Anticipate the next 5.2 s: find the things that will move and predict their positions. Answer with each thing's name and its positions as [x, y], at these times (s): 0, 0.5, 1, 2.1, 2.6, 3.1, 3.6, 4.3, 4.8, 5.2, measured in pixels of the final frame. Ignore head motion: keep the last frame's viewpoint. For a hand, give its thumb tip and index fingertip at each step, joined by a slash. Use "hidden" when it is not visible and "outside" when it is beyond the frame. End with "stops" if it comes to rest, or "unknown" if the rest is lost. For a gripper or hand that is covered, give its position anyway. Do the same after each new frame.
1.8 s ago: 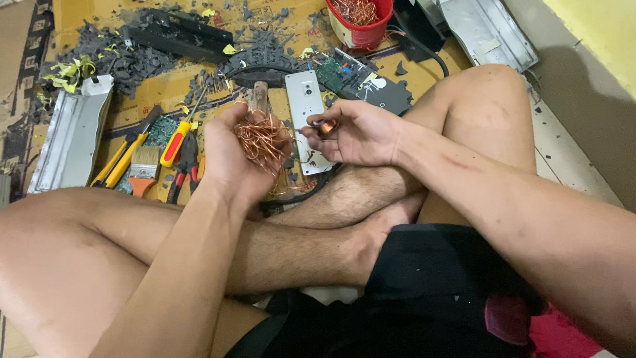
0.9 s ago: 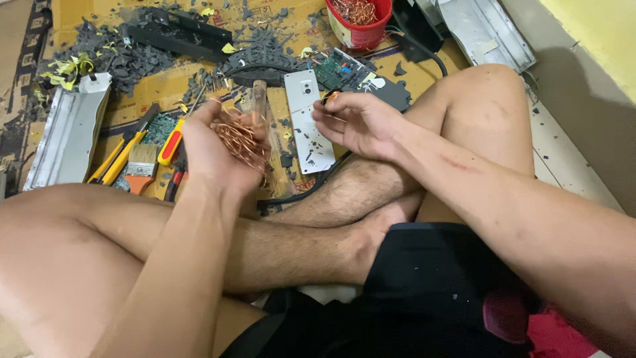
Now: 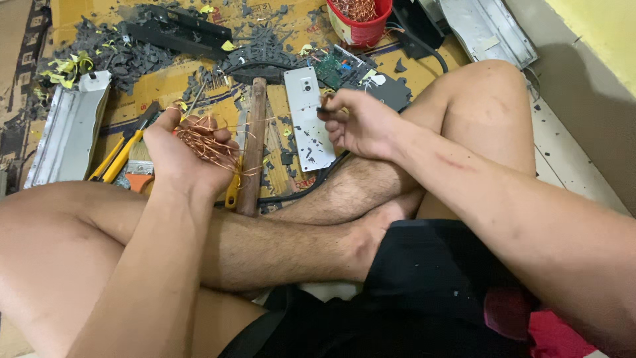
tangled copper wire bundle: [206, 142] [209, 143] [184, 150] [296, 119] [286, 133] [275, 129] [257, 125] [240, 118] [232, 124] [212, 134]
left hand: [178, 113]/[194, 125] [179, 113]/[196, 125] [149, 123]/[167, 132] [322, 116]/[310, 121] [291, 99]/[290, 112] [277, 93]/[274, 103] [258, 86]/[254, 97] [237, 87]/[236, 98] [225, 90]/[224, 100] [203, 96]/[203, 109]
right hand: [328, 109]/[325, 104] [322, 109]/[316, 111] [330, 96]/[322, 102] [318, 119]/[314, 113] [333, 109]/[315, 112] [315, 119]/[313, 117] [321, 108]/[314, 107] [338, 101]/[329, 105] [321, 109]/[323, 107] [338, 110]/[321, 104]

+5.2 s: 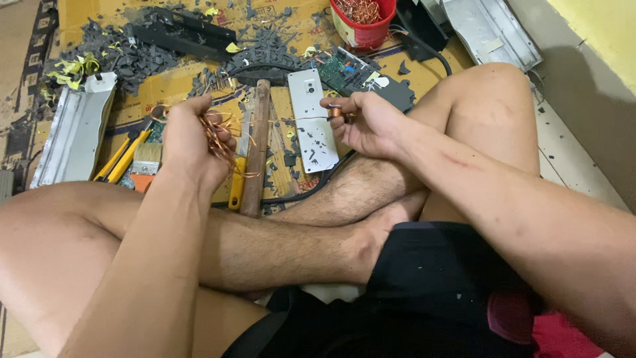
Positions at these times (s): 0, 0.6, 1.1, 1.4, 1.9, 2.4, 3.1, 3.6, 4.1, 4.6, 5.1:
tangled copper wire bundle: [218, 136] [276, 126] [321, 166] [331, 164] [281, 161] [269, 151] [255, 146] [253, 158] [227, 158] [223, 161] [237, 148]
small black copper-wound coil: [337, 112] [342, 122] [339, 123] [337, 124] [335, 125] [334, 128] [333, 129] [337, 120] [336, 129] [330, 125] [347, 120]
left hand: [209, 98]/[209, 111] [304, 137]/[297, 134] [332, 124]/[325, 132] [343, 135]/[340, 139] [283, 133]/[274, 133] [269, 118]/[261, 117] [253, 115]/[240, 117] [251, 127]/[239, 129] [225, 127]/[210, 130] [229, 130]/[209, 136] [236, 121]/[242, 119]
right hand: [342, 113]/[325, 106] [328, 115]/[328, 117] [309, 111]/[323, 122] [314, 102]/[316, 128] [336, 98]/[319, 113] [325, 118]/[321, 120] [321, 124]/[326, 121] [322, 99]/[321, 115] [334, 123]/[321, 121] [331, 122]/[324, 119] [326, 109]/[336, 113]

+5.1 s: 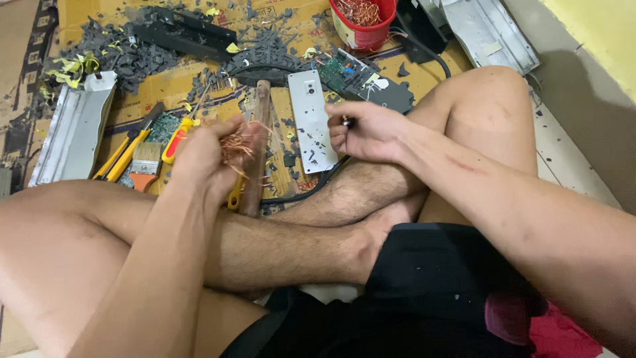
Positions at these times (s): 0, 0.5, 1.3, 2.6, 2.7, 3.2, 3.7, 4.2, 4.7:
tangled copper wire bundle: [237, 147] [317, 171] [279, 169] [270, 169] [266, 169] [258, 164] [239, 151] [263, 166] [274, 165]
small black copper-wound coil: [347, 120] [338, 117] [323, 110] [323, 124] [325, 124] [325, 123] [322, 131] stops
left hand: [236, 120]/[242, 119] [354, 143]/[320, 147] [299, 126]/[292, 138] [287, 128]/[275, 136] [283, 128]/[269, 136] [266, 124]/[263, 135] [243, 119]/[234, 119] [283, 136]/[271, 130] [282, 161]/[271, 164]
right hand: [326, 110]/[335, 114] [318, 121]/[319, 125] [325, 102]/[319, 113] [315, 125]/[318, 125] [325, 121]/[324, 119] [336, 111]/[325, 116] [313, 128]/[314, 129] [309, 118]/[325, 123] [307, 152]/[319, 126]

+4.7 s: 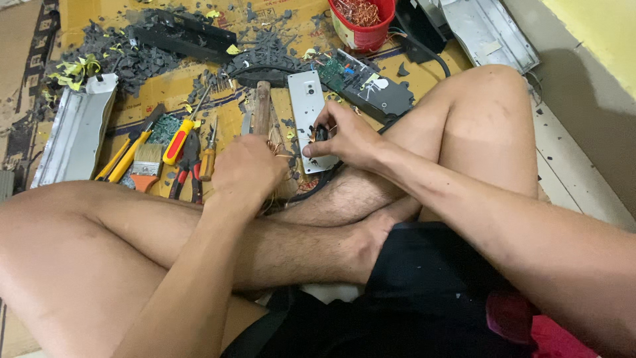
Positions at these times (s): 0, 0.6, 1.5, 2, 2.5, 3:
tangled copper wire bundle: [272, 164] [275, 173] [262, 197] [263, 155] [254, 134] [261, 131]
small black copper-wound coil: [319, 133] [324, 122] [331, 106] [310, 128] [310, 134] [310, 135]
left hand: [281, 160]/[270, 163] [281, 134]/[273, 145] [283, 158]/[266, 170] [254, 125]/[259, 128] [251, 84]/[250, 101] [280, 117]/[265, 121]
right hand: [305, 151]/[317, 125] [303, 133]/[310, 129] [329, 84]/[325, 108] [310, 114]/[305, 133] [306, 120]/[304, 138] [305, 125]/[313, 134]

